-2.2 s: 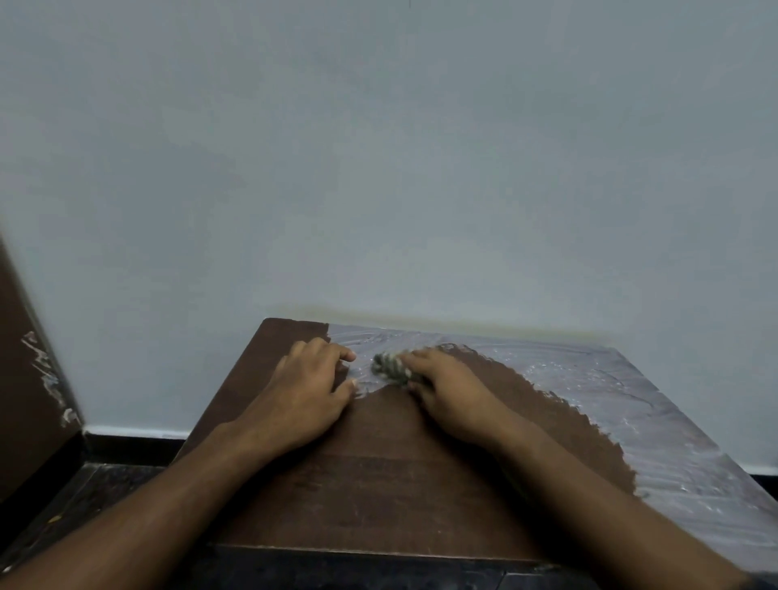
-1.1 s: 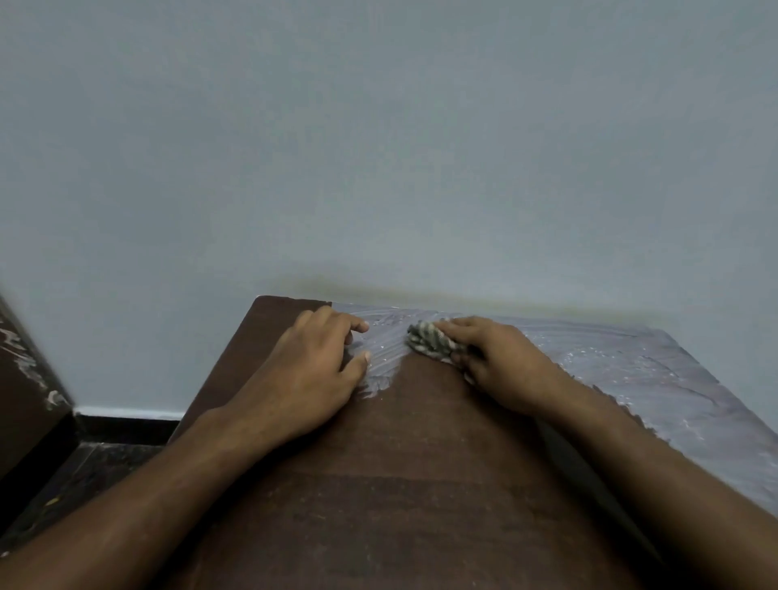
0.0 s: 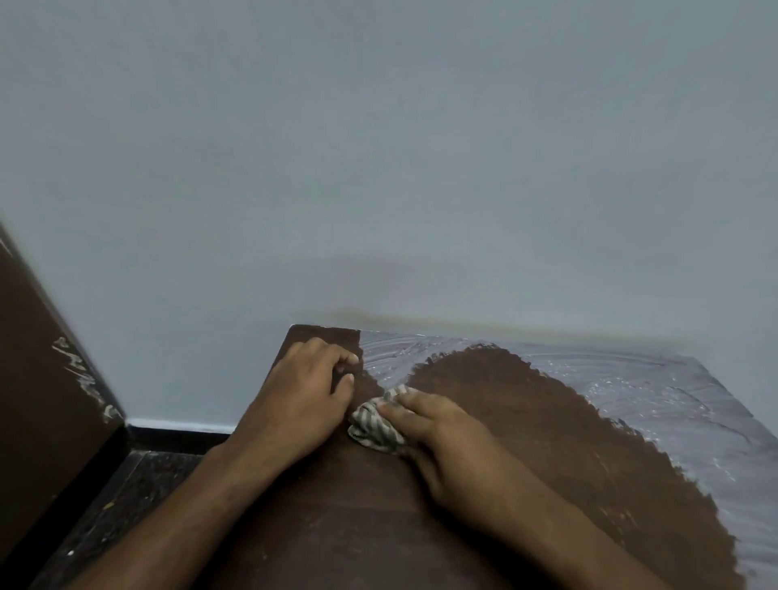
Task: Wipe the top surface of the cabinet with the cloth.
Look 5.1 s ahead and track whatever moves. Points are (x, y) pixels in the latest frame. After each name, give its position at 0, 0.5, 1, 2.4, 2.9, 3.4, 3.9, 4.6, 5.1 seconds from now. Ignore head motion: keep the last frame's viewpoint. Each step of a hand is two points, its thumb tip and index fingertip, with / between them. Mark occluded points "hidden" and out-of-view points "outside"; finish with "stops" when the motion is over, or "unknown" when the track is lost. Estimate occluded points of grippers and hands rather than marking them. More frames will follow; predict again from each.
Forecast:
green and white checkered cloth: (377, 425) (373, 384) (352, 344) (451, 344) (451, 371) (513, 493) (548, 518) outside outside
left hand: (350, 370)/(359, 354) (358, 365)/(364, 346) (346, 350)/(341, 318) (396, 360)/(394, 337) (425, 385)/(429, 363) (515, 444)/(502, 442) (559, 457)/(535, 448) (746, 575)/(747, 497) outside/(724, 513)
right hand: (396, 439)/(372, 394) (375, 390)/(359, 356) (365, 353)/(357, 325) (478, 358)/(458, 323) (474, 385)/(451, 345) (549, 530)/(516, 462) (576, 549)/(540, 491) outside outside

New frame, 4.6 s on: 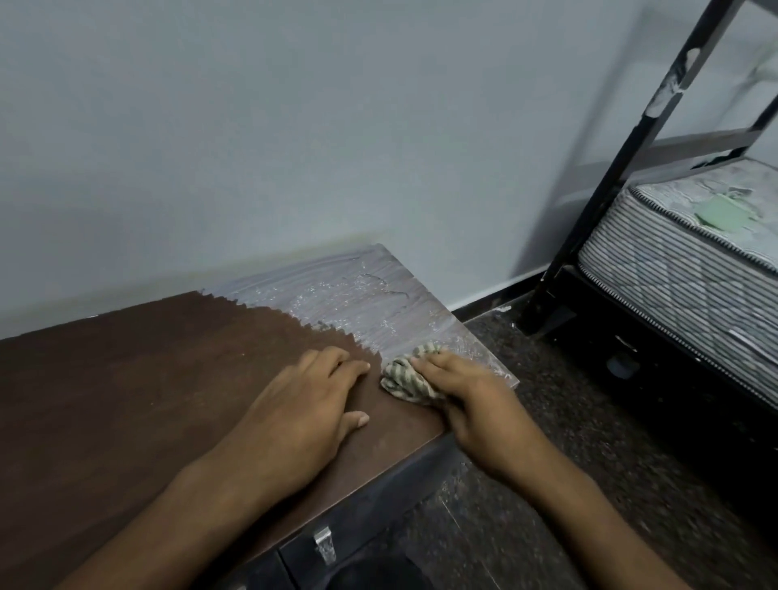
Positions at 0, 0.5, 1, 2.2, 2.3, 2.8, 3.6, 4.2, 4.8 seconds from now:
green and white checkered cloth: (410, 377) (437, 380) (433, 372) (369, 379) (381, 353) (369, 348) (367, 325) (230, 409) (130, 314)
left hand: (379, 403)/(381, 346) (375, 434)/(384, 360) (376, 438)/(385, 356) (355, 404)/(347, 342) (357, 404)/(347, 341) (354, 375)/(331, 329) (311, 327)/(311, 331) (192, 361)/(205, 333) (130, 363)/(131, 308)
right hand: (436, 391)/(410, 356) (467, 401)/(440, 362) (465, 392)/(437, 355) (396, 394)/(372, 366) (407, 361)/(383, 337) (390, 358)/(369, 326) (382, 342)/(370, 313) (260, 418)/(228, 382) (163, 330)/(145, 304)

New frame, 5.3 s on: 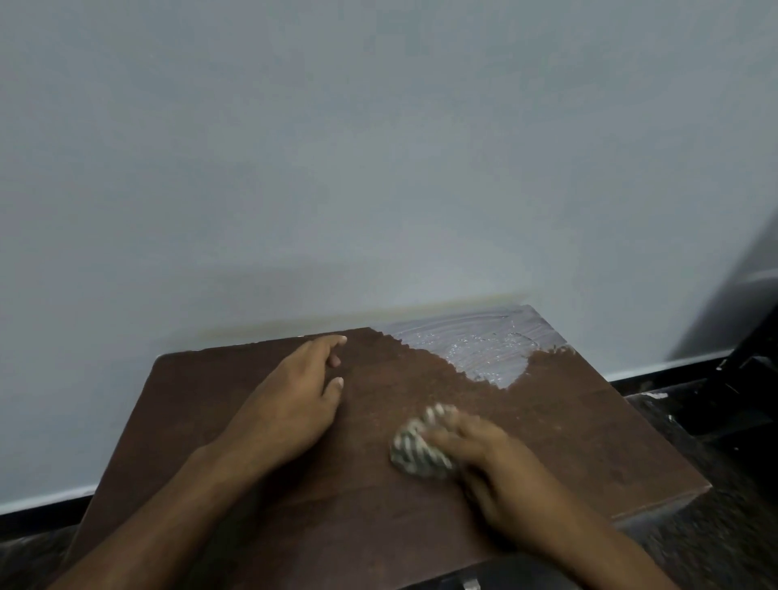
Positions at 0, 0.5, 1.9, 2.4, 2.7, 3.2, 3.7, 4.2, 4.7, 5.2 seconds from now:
green and white checkered cloth: (419, 446) (455, 459) (548, 356) (544, 361) (507, 312) (507, 329) (489, 361) (492, 385) (475, 408) (433, 366)
left hand: (343, 372)/(346, 328) (406, 398)/(417, 379) (532, 407)/(522, 370) (548, 426)/(518, 373) (542, 432)/(508, 377) (530, 442)/(505, 383) (464, 408)/(431, 347) (461, 412)/(431, 345) (453, 412)/(432, 347) (389, 373)/(374, 328)
right hand: (448, 451)/(410, 416) (484, 476)/(454, 442) (567, 368)/(553, 342) (567, 378)/(552, 347) (524, 324)/(513, 302) (525, 342)/(512, 318) (514, 367)/(497, 343) (514, 397)/(492, 367) (505, 419)/(475, 385) (457, 373)/(435, 339)

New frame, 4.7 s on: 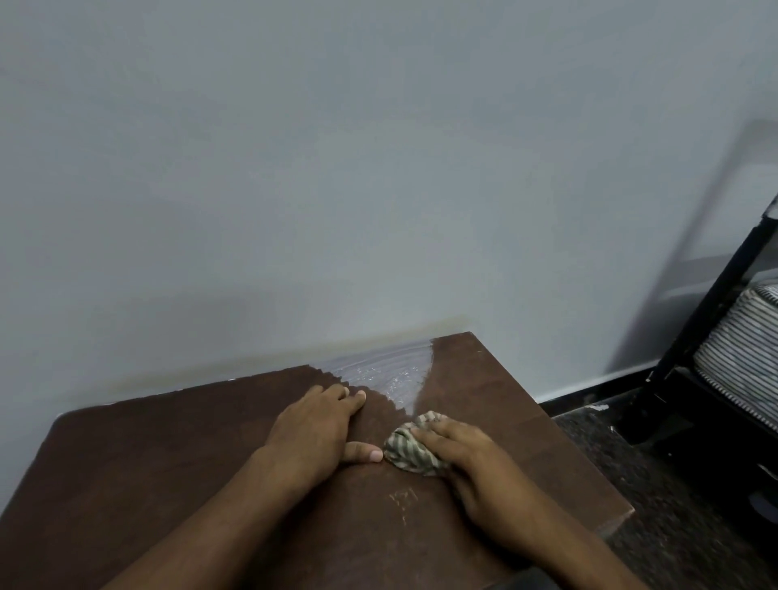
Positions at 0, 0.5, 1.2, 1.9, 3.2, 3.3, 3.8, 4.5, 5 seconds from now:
green and white checkered cloth: (411, 448) (371, 403) (398, 343) (450, 330) (379, 350) (304, 363) (68, 441) outside outside
left hand: (388, 454)/(370, 384) (325, 415)/(312, 366) (317, 420)/(294, 380) (319, 415)/(300, 372) (217, 426)/(212, 390) (142, 438)/(145, 408) outside outside outside
right hand: (441, 457)/(411, 423) (395, 410)/(372, 375) (426, 365)/(404, 339) (464, 353)/(452, 329) (402, 376)/(383, 344) (326, 386)/(308, 356) (122, 450)/(80, 421) outside outside

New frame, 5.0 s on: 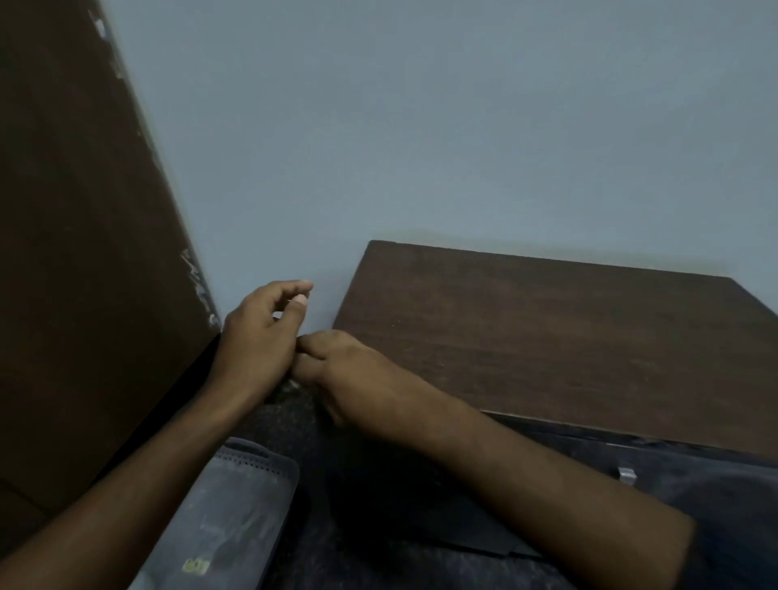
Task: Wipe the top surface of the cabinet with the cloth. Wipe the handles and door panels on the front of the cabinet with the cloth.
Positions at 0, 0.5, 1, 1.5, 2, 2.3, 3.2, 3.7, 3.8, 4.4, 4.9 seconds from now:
green and white checkered cloth: (289, 384) (325, 386) (528, 429) (500, 424) (749, 454) (605, 457) outside (624, 450) (643, 456) (634, 548) (590, 515)
left hand: (299, 296)/(310, 280) (335, 293)/(345, 273) (448, 348)/(459, 335) (509, 370)/(516, 358) (606, 399)/(613, 384) (639, 416)/(650, 405) (588, 382)/(585, 366) (521, 401)/(527, 391) (520, 403)/(520, 395) (523, 457)/(531, 447) (534, 497)/(552, 485)
right hand: (315, 386)/(292, 370) (335, 416)/(308, 387) (578, 441)/(524, 413) (515, 432)/(506, 392) (760, 464)/(731, 421) (617, 443)/(611, 404) outside (638, 454)/(642, 421) (659, 458)/(672, 432) (676, 538)/(657, 528) (592, 495)/(608, 473)

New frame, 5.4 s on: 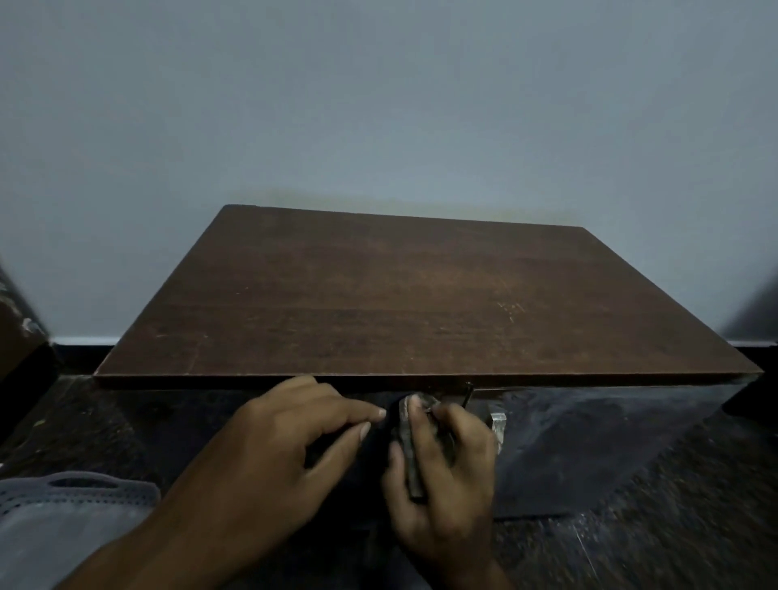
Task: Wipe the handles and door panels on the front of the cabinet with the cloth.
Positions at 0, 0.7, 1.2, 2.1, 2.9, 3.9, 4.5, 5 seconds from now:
green and white checkered cloth: (415, 444) (411, 456) (418, 476) (418, 477) (435, 469) (430, 484) (415, 506) (421, 493)
left hand: (370, 427)/(386, 409) (392, 447)/(408, 412) (384, 447)/(397, 412) (385, 495)/(399, 457) (389, 472)/(400, 430) (386, 468)/(399, 413) (355, 482)/(375, 424) (365, 491)/(381, 433)
right hand: (404, 433)/(424, 398) (421, 439)/(417, 404) (438, 434)/(436, 402) (438, 456)/(438, 412) (458, 439)/(457, 405) (459, 448)/(457, 416) (448, 473)/(441, 434) (434, 480)/(437, 437)

